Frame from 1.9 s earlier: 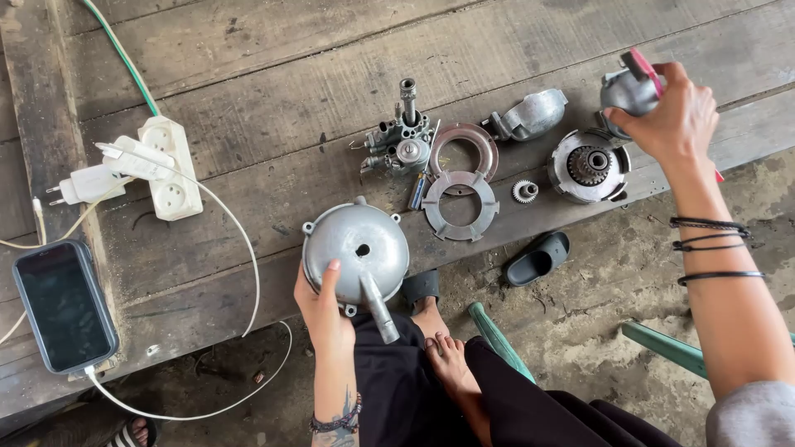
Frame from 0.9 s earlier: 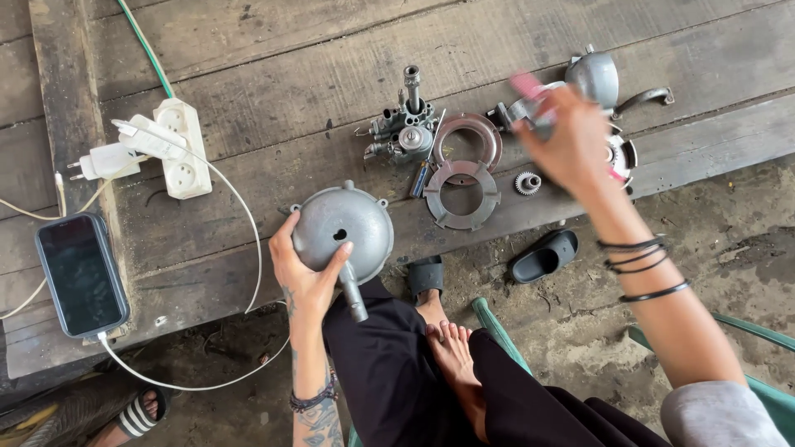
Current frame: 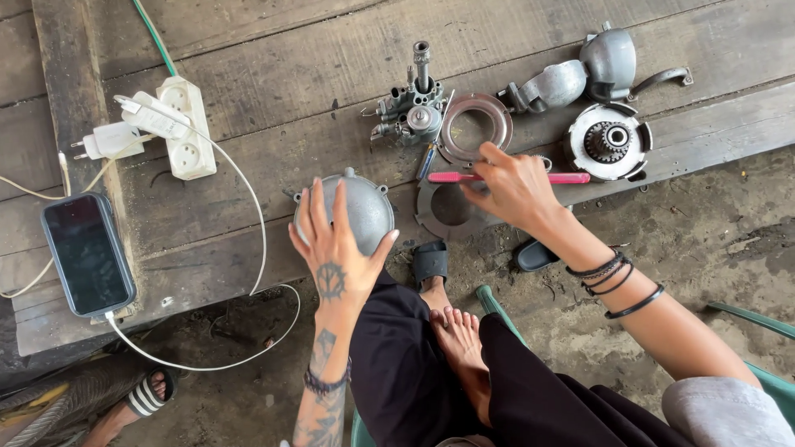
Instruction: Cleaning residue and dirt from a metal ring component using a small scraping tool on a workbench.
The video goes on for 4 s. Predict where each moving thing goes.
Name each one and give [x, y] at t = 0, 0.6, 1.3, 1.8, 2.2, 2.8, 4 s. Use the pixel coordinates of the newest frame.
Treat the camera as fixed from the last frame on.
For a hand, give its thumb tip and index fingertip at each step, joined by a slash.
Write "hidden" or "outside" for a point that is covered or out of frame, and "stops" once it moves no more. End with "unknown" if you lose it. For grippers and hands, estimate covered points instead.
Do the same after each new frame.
tabbed metal ring: [452, 205] [443, 211] [441, 208] [442, 209] [442, 207] [441, 210] [440, 216]
blue-handled screwdriver: [429, 156] [429, 156] [472, 182] [504, 202] [526, 214] [525, 213] [486, 224]
pink toothbrush: [509, 178] [535, 145] [459, 97] [461, 108] stops
left hand: [397, 231]/[343, 184] [365, 230]/[360, 166] [415, 190]/[407, 182] [423, 194]/[413, 181] [426, 191]/[414, 182] [425, 200]/[413, 183] [425, 202]/[416, 192]
right hand: [462, 190]/[483, 181] [484, 156]/[498, 130] [437, 156]/[436, 159] [483, 192]/[502, 189] [518, 195]/[516, 190] [502, 192]/[510, 190] [460, 206]/[449, 201]

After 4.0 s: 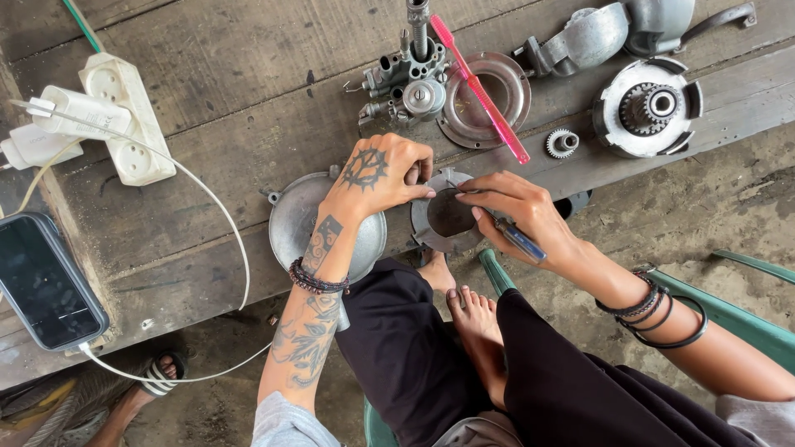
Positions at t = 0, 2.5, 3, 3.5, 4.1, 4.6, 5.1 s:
blue-handled screwdriver: [506, 227] hidden hidden hidden [518, 211] [508, 211] [509, 215]
right hand: [474, 208]/[461, 202] [771, 155]/[687, 129] unknown

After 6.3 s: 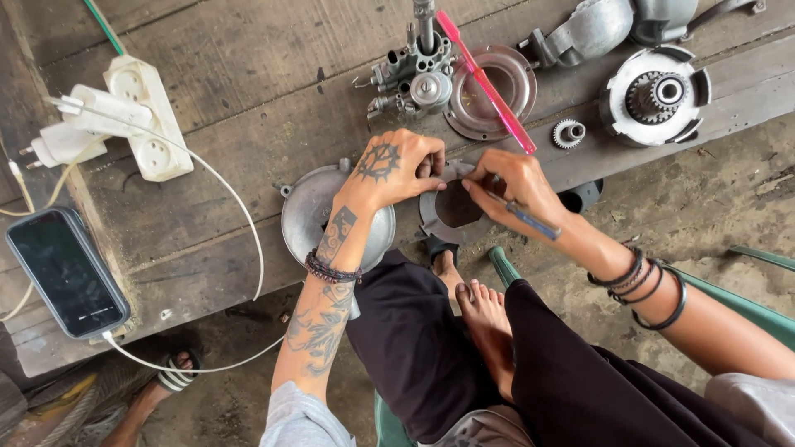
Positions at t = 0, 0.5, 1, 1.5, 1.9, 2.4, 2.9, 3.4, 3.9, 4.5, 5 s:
blue-handled screwdriver: [514, 209] [511, 209] [509, 207] [513, 217] [509, 208] [511, 215] [509, 214] [507, 206] [508, 201] [526, 187] [528, 178]
right hand: [469, 180]/[474, 182] [467, 185]/[473, 183] [466, 182]/[472, 181] [467, 192]/[474, 188] [466, 186]/[473, 184] [467, 187]/[473, 188] [466, 186]/[473, 184] [464, 180]/[472, 178] [465, 175]/[472, 174] [477, 170]/[473, 162] [469, 170]/[469, 168]

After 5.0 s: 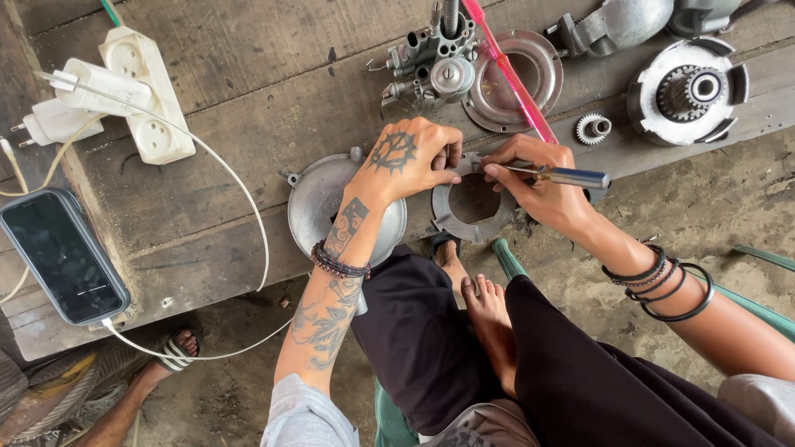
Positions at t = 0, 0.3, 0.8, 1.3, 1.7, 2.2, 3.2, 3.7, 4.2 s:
blue-handled screwdriver: [548, 175] [539, 183] [537, 181] [534, 181] [533, 178] [533, 178] [529, 167] [538, 146] [541, 158]

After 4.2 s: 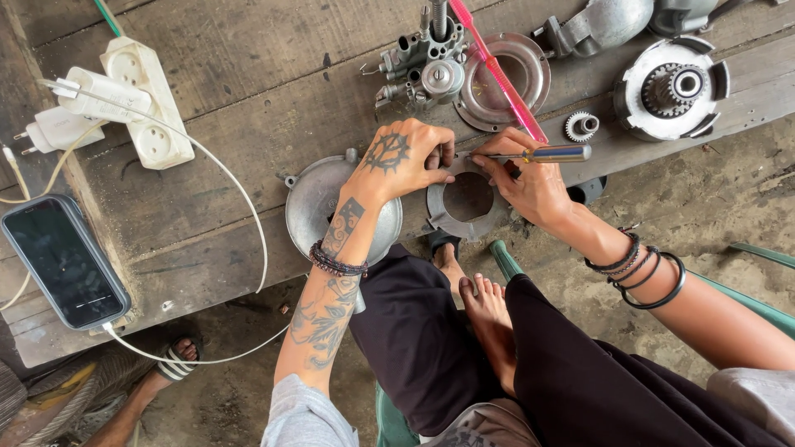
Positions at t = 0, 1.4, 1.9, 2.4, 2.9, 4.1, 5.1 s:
blue-handled screwdriver: [532, 155] [528, 149] [527, 151] [530, 155] [527, 148] [526, 149] [523, 141]

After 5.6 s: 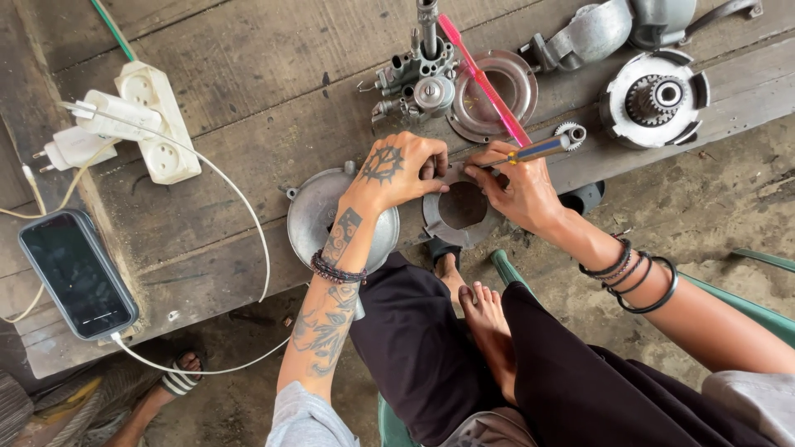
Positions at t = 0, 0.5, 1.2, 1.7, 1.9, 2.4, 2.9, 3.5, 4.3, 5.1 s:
tabbed metal ring: [462, 205] [461, 204] [458, 178] [458, 182] [461, 187] [478, 266] [522, 396] outside outside outside
blue-handled screwdriver: [517, 156] [513, 147] [509, 127] [525, 129] [561, 138] [613, 201] [712, 394] outside outside outside
left hand: [443, 188]/[432, 177] [446, 189]/[437, 176] [446, 156]/[428, 133] [442, 158]/[429, 155] [450, 166]/[439, 150] [466, 230]/[464, 220] [476, 396]/[505, 287] outside outside outside
right hand: [469, 163]/[465, 159] [469, 159]/[464, 153] [468, 147]/[466, 139] [470, 150]/[468, 147] [490, 156]/[484, 152] [516, 239]/[502, 246] [553, 393]/[528, 380] outside outside outside

